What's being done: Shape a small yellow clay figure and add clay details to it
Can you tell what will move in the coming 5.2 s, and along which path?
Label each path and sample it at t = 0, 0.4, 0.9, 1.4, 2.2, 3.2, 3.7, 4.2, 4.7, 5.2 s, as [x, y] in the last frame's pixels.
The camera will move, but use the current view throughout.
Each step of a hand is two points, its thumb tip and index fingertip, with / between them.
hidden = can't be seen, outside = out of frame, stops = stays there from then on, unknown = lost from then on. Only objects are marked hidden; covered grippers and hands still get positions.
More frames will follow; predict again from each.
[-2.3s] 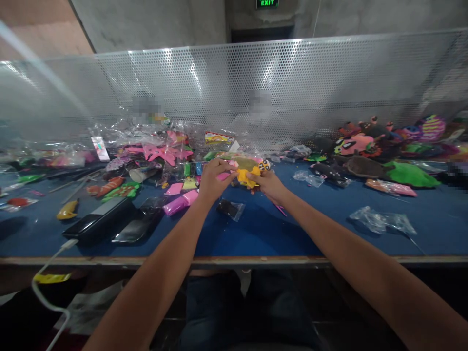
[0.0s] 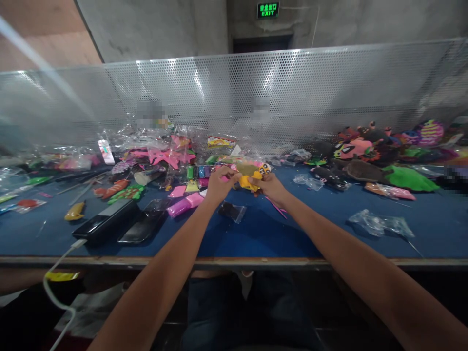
left hand: [243, 174]/[238, 178] [237, 170]/[238, 171] [241, 172]/[239, 175] [246, 175]/[241, 175] [243, 171]/[242, 176] [247, 176]/[249, 172] [248, 176]/[250, 178] [249, 176]/[250, 178] [252, 187]/[249, 182] [251, 188]/[249, 176]
right hand: [246, 181]/[249, 183] [250, 177]/[251, 181] [250, 177]/[252, 181] [249, 173]/[251, 171] [249, 173]/[250, 171] [262, 162]/[256, 170] [260, 166]/[253, 168] [260, 166]/[256, 169] [262, 162]/[262, 172] [262, 162]/[263, 171]

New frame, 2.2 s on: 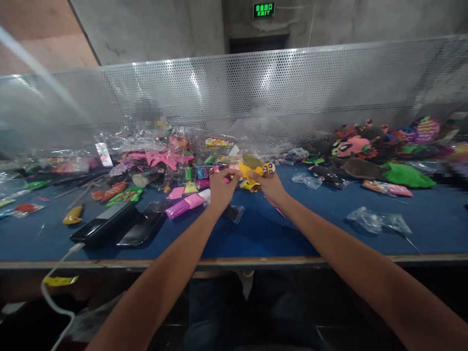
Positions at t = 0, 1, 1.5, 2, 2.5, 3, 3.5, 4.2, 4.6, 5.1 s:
left hand: [241, 171]/[240, 176] [245, 176]/[247, 172] [246, 176]/[248, 178] [246, 177]/[248, 178] [250, 187]/[248, 182] [249, 188]/[247, 176] [252, 193]/[252, 191] [246, 180]/[246, 188] [246, 180]/[247, 184] [253, 193]/[250, 191]
right hand: [247, 173]/[248, 171] [259, 162]/[254, 170] [258, 166]/[251, 168] [258, 165]/[254, 169] [259, 161]/[260, 172] [260, 162]/[261, 171] [258, 165]/[259, 174] [258, 166]/[259, 173] [257, 167]/[258, 174] [253, 173]/[253, 177]

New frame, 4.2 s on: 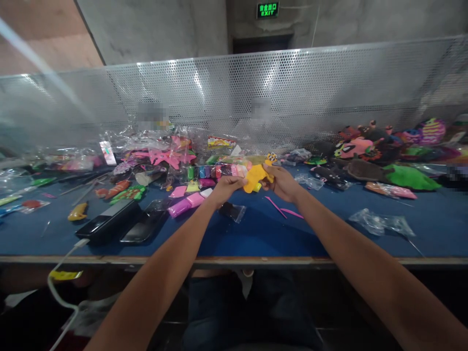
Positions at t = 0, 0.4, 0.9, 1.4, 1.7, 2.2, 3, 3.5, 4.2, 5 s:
small yellow clay figure: [256, 175] [256, 176] [254, 179] [248, 186] [249, 188] stops
left hand: [248, 180]/[248, 188] [248, 180]/[249, 183] [254, 192]/[252, 190] [227, 185]/[235, 176] [239, 196]/[242, 188] [247, 202]/[246, 192] [247, 205]/[247, 193] [247, 205]/[246, 195] [249, 203]/[246, 193] [245, 205]/[246, 191]
right hand: [260, 166]/[261, 172] [259, 167]/[260, 174] [255, 172]/[255, 176] [249, 190]/[252, 187] [247, 195]/[250, 193] [252, 201]/[247, 188] [253, 202]/[246, 190] [251, 200]/[249, 193] stops

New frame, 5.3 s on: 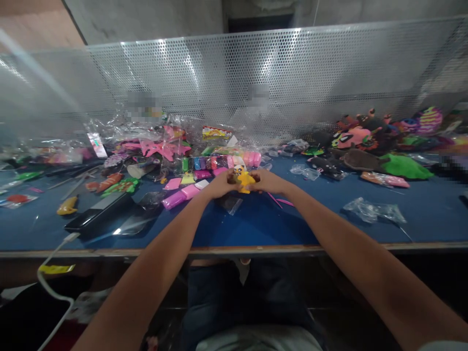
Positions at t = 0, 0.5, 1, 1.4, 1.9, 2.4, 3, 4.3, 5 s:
small yellow clay figure: [244, 179] [237, 184] [238, 181] [238, 180] [238, 182] [239, 180] [238, 178] [242, 173] [246, 169]
left hand: [242, 190]/[242, 179] [228, 188]/[241, 181] [230, 183]/[240, 178] [230, 184]/[242, 179] [230, 185]/[240, 182] [231, 185]/[241, 177] [235, 183]/[233, 178] [232, 169]/[234, 163] [244, 177]/[241, 173]
right hand: [245, 189]/[243, 185] [253, 184]/[243, 186] [248, 195]/[239, 187] [252, 190]/[240, 194] [254, 187]/[244, 189] [253, 187]/[244, 190] [242, 180]/[241, 180] [242, 176]/[244, 172] [251, 164]/[250, 164]

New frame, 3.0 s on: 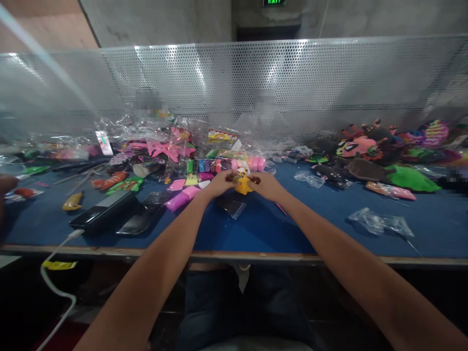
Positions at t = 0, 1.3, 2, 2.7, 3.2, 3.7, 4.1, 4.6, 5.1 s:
small yellow clay figure: [243, 181] [247, 177] [252, 173] [255, 170] [255, 169] [250, 172] [251, 171] [254, 168] [258, 170]
left hand: [239, 186]/[237, 181] [237, 173]/[239, 167] [250, 181]/[246, 177] [241, 166]/[244, 170] [243, 170]/[243, 174] [244, 174]/[242, 184] [241, 172]/[245, 174] [241, 169]/[245, 167] [250, 183]/[250, 178]
right hand: [247, 184]/[245, 184] [247, 180]/[249, 176] [256, 168]/[255, 169] [259, 165]/[258, 163] [258, 166]/[258, 161] [251, 176]/[250, 169] [251, 174]/[249, 167] [257, 168]/[254, 163] [261, 168]/[256, 165]

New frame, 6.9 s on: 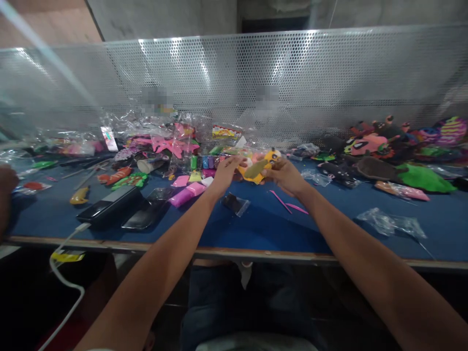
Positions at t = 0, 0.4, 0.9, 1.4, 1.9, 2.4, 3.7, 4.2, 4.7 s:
small yellow clay figure: [258, 170] [254, 171] [255, 179] [253, 179] [252, 179] [250, 176] [252, 172] [255, 171] [263, 162]
left hand: [243, 156]/[245, 163] [246, 166]/[247, 165] [250, 174]/[250, 171] [249, 175]/[249, 174] [246, 170]/[246, 169] [245, 165]/[247, 161] [235, 151]/[243, 153] [237, 152]/[240, 155] [249, 173]/[249, 161]
right hand: [259, 174]/[257, 165] [258, 177]/[257, 171] [261, 177]/[252, 172] [261, 176]/[249, 174] [261, 176]/[250, 175] [259, 175]/[248, 174] [259, 173]/[251, 168] [257, 174]/[255, 164] [266, 162]/[264, 163]

